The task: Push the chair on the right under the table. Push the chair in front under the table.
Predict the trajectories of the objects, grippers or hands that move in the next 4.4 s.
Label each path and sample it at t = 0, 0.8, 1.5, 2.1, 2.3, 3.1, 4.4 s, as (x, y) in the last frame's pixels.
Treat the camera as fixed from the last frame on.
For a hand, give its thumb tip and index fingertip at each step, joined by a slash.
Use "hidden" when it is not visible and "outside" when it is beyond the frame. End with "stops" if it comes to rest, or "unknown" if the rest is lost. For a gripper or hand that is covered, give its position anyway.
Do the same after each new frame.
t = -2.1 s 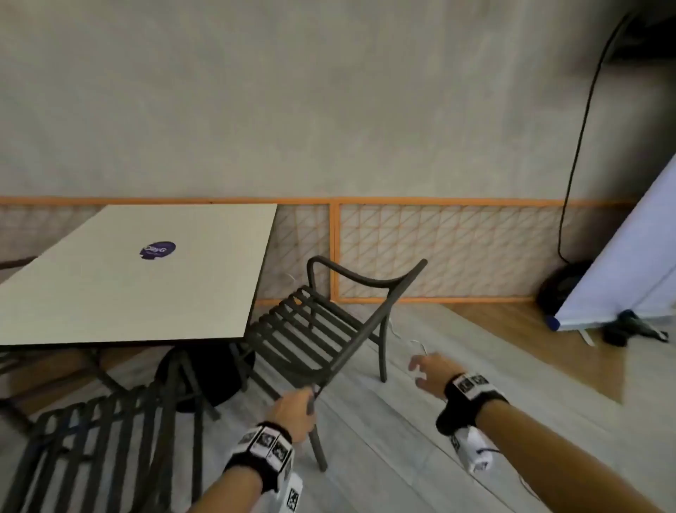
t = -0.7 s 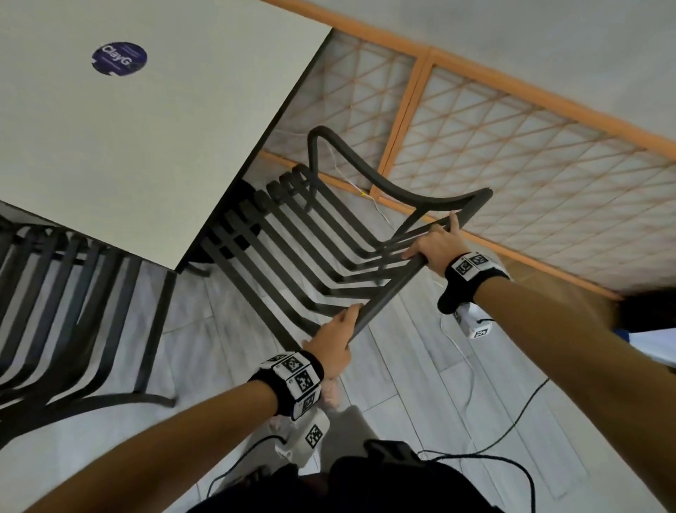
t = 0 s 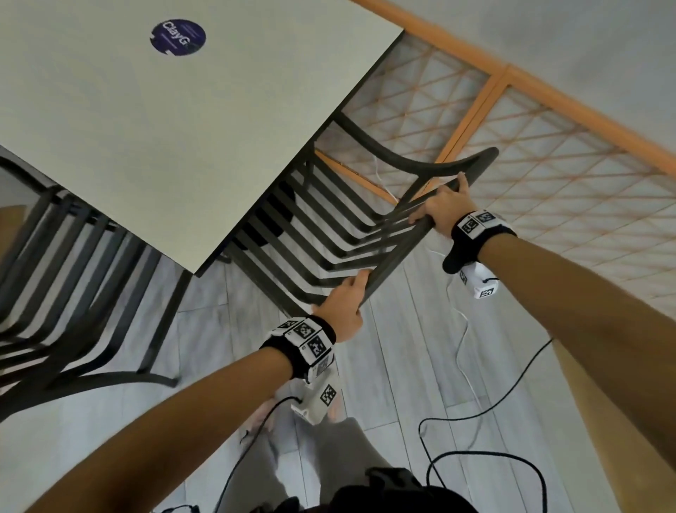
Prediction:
dark slatted metal armchair: (343, 241) (347, 209) (130, 279) stops
dark slatted metal armchair: (66, 301) (66, 301) (66, 301) hidden hidden outside outside
left hand: (358, 313)/(373, 271) (377, 272)/(384, 232) unknown
right hand: (426, 220)/(412, 221) (429, 182)/(416, 181) unknown

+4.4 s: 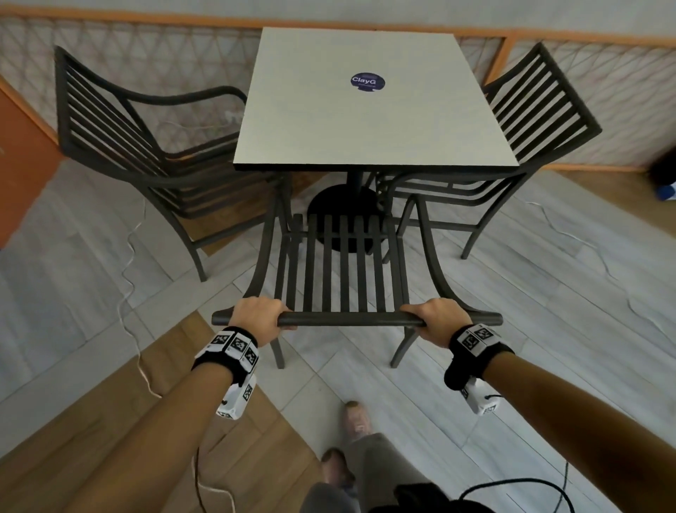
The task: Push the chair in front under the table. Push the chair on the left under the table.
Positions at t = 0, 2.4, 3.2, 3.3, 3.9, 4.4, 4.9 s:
dark slatted metal armchair: (344, 279) hidden (318, 271) stops
dark slatted metal armchair: (164, 164) (155, 138) (144, 132) (146, 130) (173, 117) (198, 109) (201, 105)
left hand: (295, 323)/(288, 322) outside (73, 101)/(84, 101) (76, 96)/(88, 99) (119, 72)/(127, 75) (155, 65)/(160, 68) (156, 66)/(167, 70)
right hand: (411, 318)/(399, 312) (55, 129)/(74, 116) (54, 121)/(69, 112) (55, 116)/(71, 108) (84, 91)/(99, 82) (126, 88)/(139, 79) (130, 83)/(146, 80)

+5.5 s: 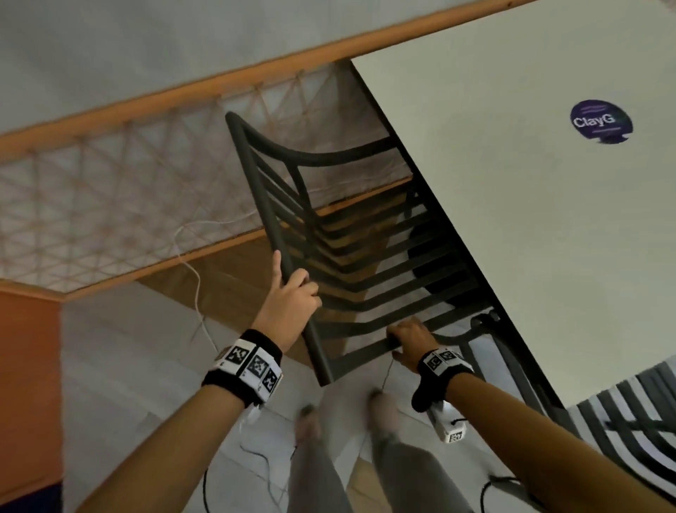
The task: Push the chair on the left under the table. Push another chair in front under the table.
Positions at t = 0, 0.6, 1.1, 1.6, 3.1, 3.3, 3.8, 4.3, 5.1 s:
dark slatted metal armchair: (623, 439) (623, 439) (623, 439) (623, 439) outside outside outside outside outside
left hand: (296, 316)/(309, 311) (309, 308)/(318, 307) (305, 307)/(328, 293) (382, 419)/(418, 403) (631, 462)/(618, 467) (635, 475)/(614, 466) (613, 470)/(579, 446) (604, 460)/(570, 438) outside
right hand: (394, 354)/(386, 336) (395, 343)/(390, 351) (406, 345)/(400, 320) (516, 451)/(506, 430) outside outside outside outside outside

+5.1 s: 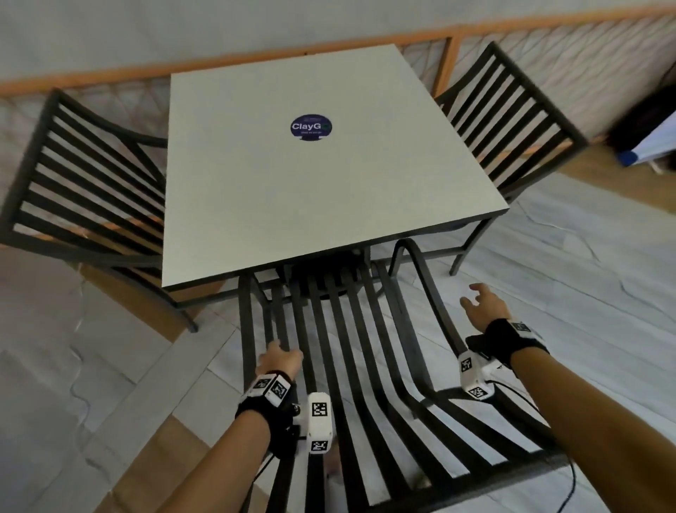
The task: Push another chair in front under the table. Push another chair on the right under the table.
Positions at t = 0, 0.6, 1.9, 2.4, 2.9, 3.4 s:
left hand: (297, 355)/(277, 341) (547, 305)/(558, 292) (518, 194)/(501, 184) (499, 191)/(494, 182) (505, 196)/(497, 189) (523, 186)/(505, 180)
right hand: (462, 298)/(472, 288) (633, 233)/(632, 214) (563, 123)/(562, 103) (552, 116)/(551, 85) (559, 123)/(558, 91) (565, 121)/(561, 99)

